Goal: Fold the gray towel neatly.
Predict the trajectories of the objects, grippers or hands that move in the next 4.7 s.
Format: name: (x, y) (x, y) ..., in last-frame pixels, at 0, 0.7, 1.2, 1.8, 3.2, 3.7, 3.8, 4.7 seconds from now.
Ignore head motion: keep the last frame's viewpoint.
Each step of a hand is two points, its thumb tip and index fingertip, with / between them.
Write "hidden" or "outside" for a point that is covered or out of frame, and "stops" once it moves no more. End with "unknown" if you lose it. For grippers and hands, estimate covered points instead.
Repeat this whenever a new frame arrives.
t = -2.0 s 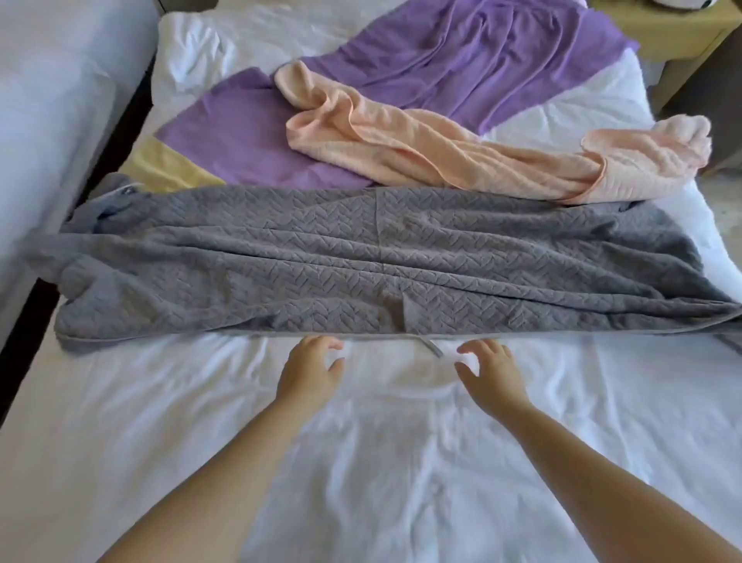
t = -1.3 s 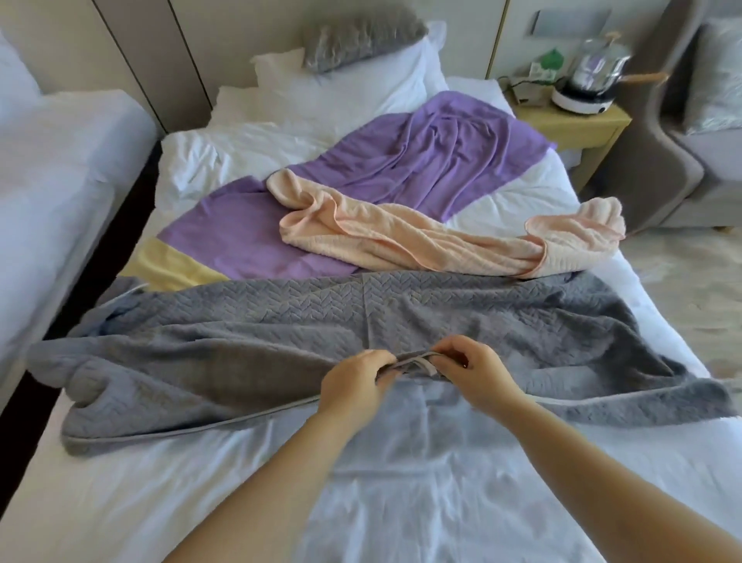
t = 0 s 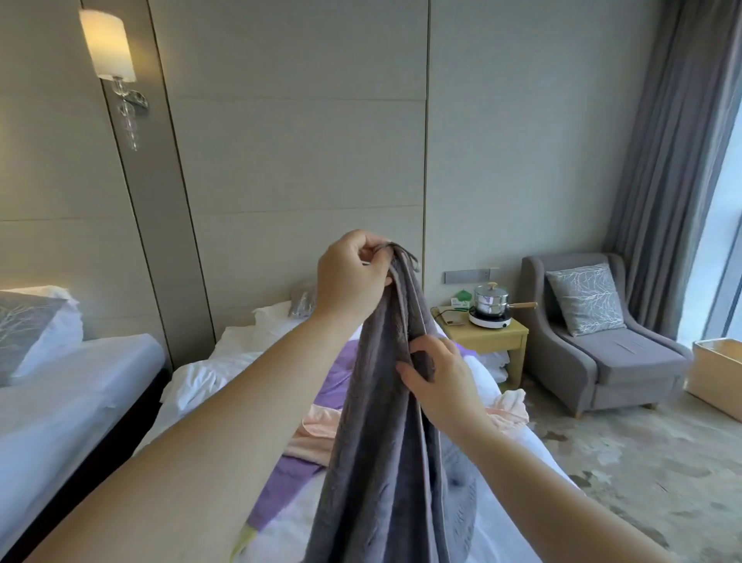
gray herringbone towel: (388, 430) (360, 410) (397, 443) (371, 401) (365, 413) (373, 420) (378, 425) (356, 491)
left hand: (383, 248)/(388, 246) (274, 254)/(283, 256) (399, 328)/(402, 314) (327, 242)/(332, 238) (290, 289)/(298, 286) (299, 317)/(314, 317) (338, 309)/(347, 318) (319, 385)/(318, 395)
right hand: (397, 364)/(406, 356) (432, 370)/(423, 374) (413, 319)/(404, 323) (438, 333)/(439, 333) (452, 303)/(449, 290) (456, 284)/(441, 282) (443, 293)/(423, 290) (398, 368)/(398, 369)

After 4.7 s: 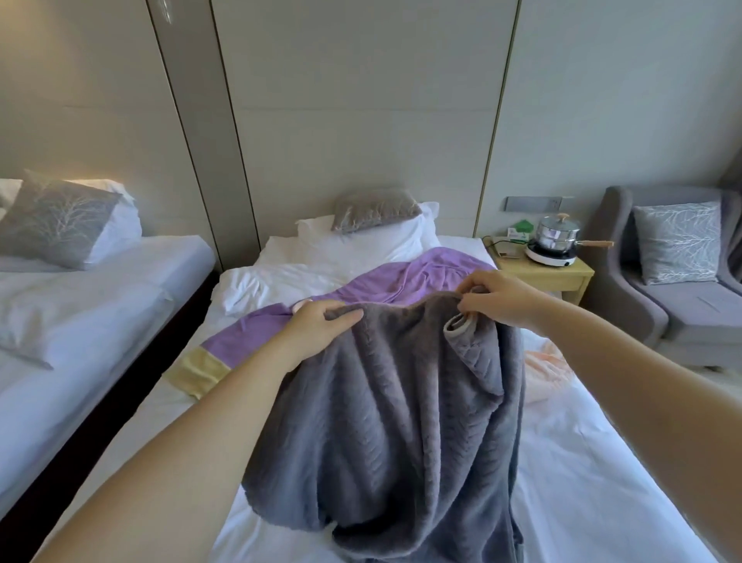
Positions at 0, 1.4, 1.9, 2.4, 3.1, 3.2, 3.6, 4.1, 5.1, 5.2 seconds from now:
gray herringbone towel: (394, 424) (380, 317) (374, 440) (391, 537) (377, 543) (372, 538) (336, 543) (317, 550) (345, 546) (360, 542)
left hand: (362, 311)/(361, 322) (306, 310)/(316, 304) (281, 557)/(291, 541) outside outside outside outside outside outside outside
right hand: (458, 302)/(458, 303) (482, 340)/(486, 336) outside outside outside outside outside outside outside outside

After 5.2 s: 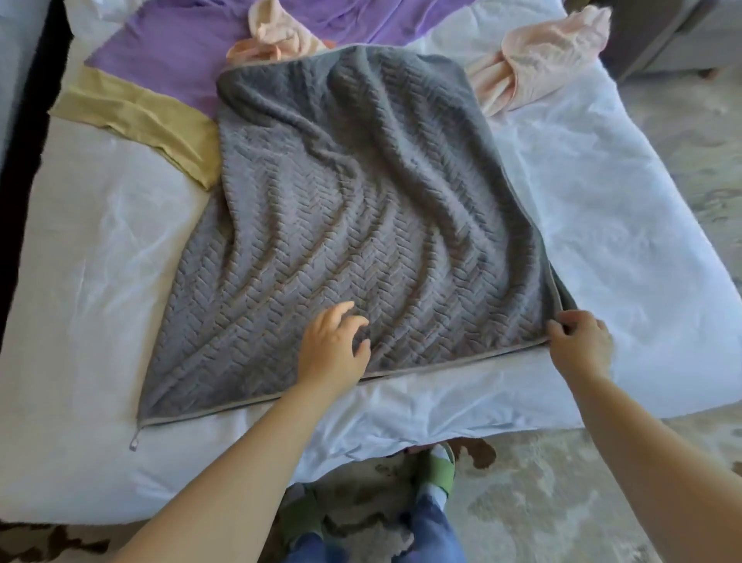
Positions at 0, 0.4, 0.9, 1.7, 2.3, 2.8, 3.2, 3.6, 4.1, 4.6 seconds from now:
gray herringbone towel: (365, 226) (370, 228) (370, 223) (402, 178) (390, 175) (391, 181) (397, 167) (391, 167) (377, 160) (367, 156)
left hand: (367, 336)/(365, 319) (460, 330)/(456, 304) (454, 265)/(444, 251) (463, 67)/(438, 78) (458, 79)/(459, 72) (438, 64)/(441, 55) (353, 71)/(347, 58) (315, 83)/(305, 68) (260, 66)/(253, 47) (199, 61)/(179, 62)
right hand: (552, 324)/(557, 319) (571, 314)/(577, 322) (545, 266)/(556, 256) (452, 130)/(439, 124) (495, 28)/(490, 28) (503, 34)/(504, 31) (469, 45)/(464, 26) (400, 55)/(391, 44) (402, 36)/(400, 39) (404, 39)/(406, 40)

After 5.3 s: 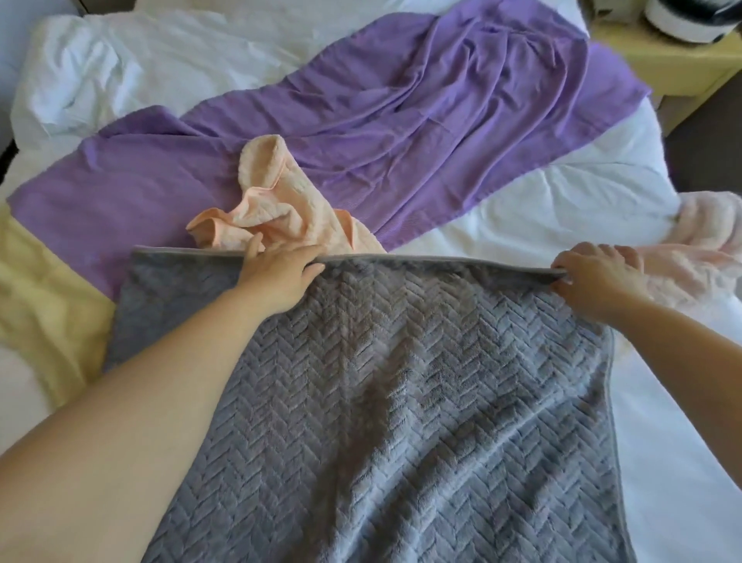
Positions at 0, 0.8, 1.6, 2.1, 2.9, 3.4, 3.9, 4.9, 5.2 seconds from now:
gray herringbone towel: (388, 435) outside outside outside outside outside outside outside outside
left hand: (320, 259)/(322, 247) outside outside outside outside (23, 553)/(64, 519) outside outside outside
right hand: (553, 277)/(552, 269) outside outside outside outside outside outside outside outside

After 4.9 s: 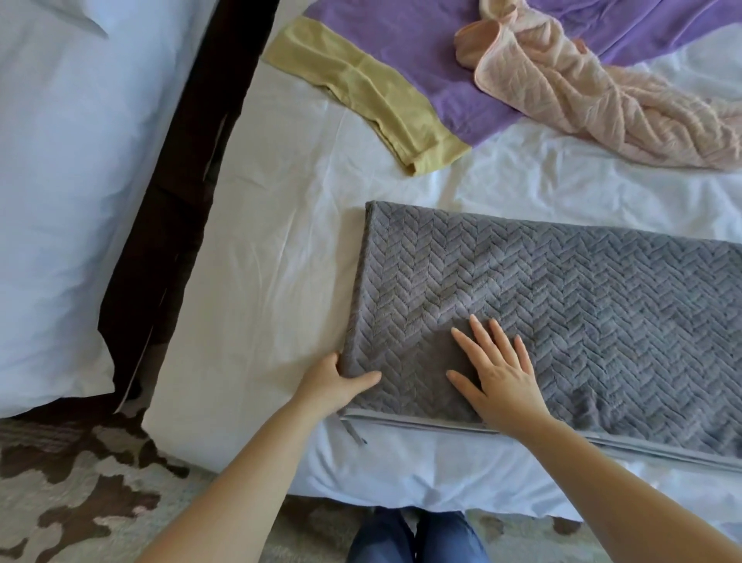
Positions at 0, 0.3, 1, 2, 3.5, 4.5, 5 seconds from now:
gray herringbone towel: (574, 331) (563, 330) (557, 330) (591, 340) (661, 346) (521, 323) (504, 322)
left hand: (380, 369)/(356, 358) (381, 227)/(365, 230) (498, 274)/(494, 242) (727, 360)/(708, 316) outside (569, 241)/(552, 247) (554, 293)/(511, 268)
right hand: (453, 368)/(457, 325) (469, 312)/(477, 276) (578, 302)/(584, 273) outside outside (556, 406)/(553, 381) (628, 383)/(647, 345)

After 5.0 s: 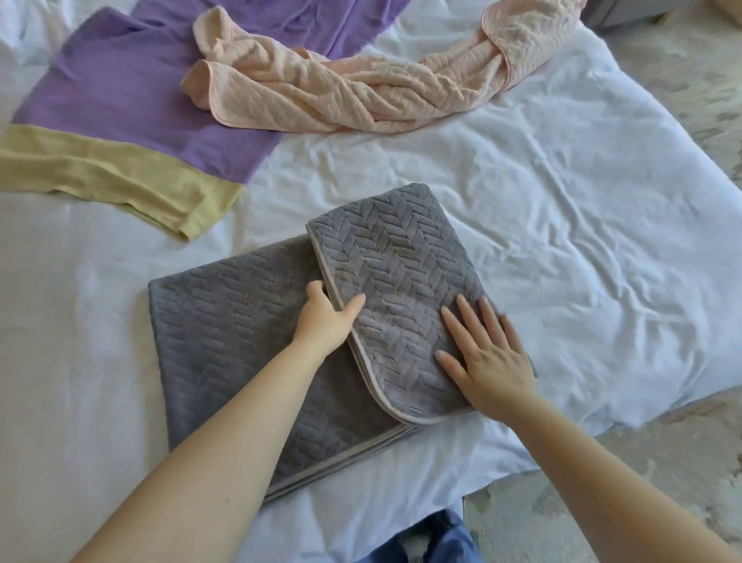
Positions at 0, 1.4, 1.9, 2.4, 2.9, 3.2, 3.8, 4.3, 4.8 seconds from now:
gray herringbone towel: (330, 342) (408, 314) (413, 301) (423, 299) (416, 302) (409, 303) (420, 302) (428, 302) (422, 311)
left hand: (361, 292)/(324, 282) (436, 331)/(418, 286) (469, 341)/(457, 314) (431, 352)/(410, 319) (403, 322)/(381, 291) (370, 282)/(347, 253) (369, 250)/(342, 218) (349, 194)/(336, 201) (415, 245)/(404, 217)
right hand: (440, 348)/(448, 302) (447, 259)/(429, 275) (472, 306)/(478, 284) (506, 331)/(519, 339) (429, 255)/(446, 234) (422, 242)/(434, 247) (415, 200)/(427, 207) (441, 200)/(455, 203) (462, 261)/(480, 250)

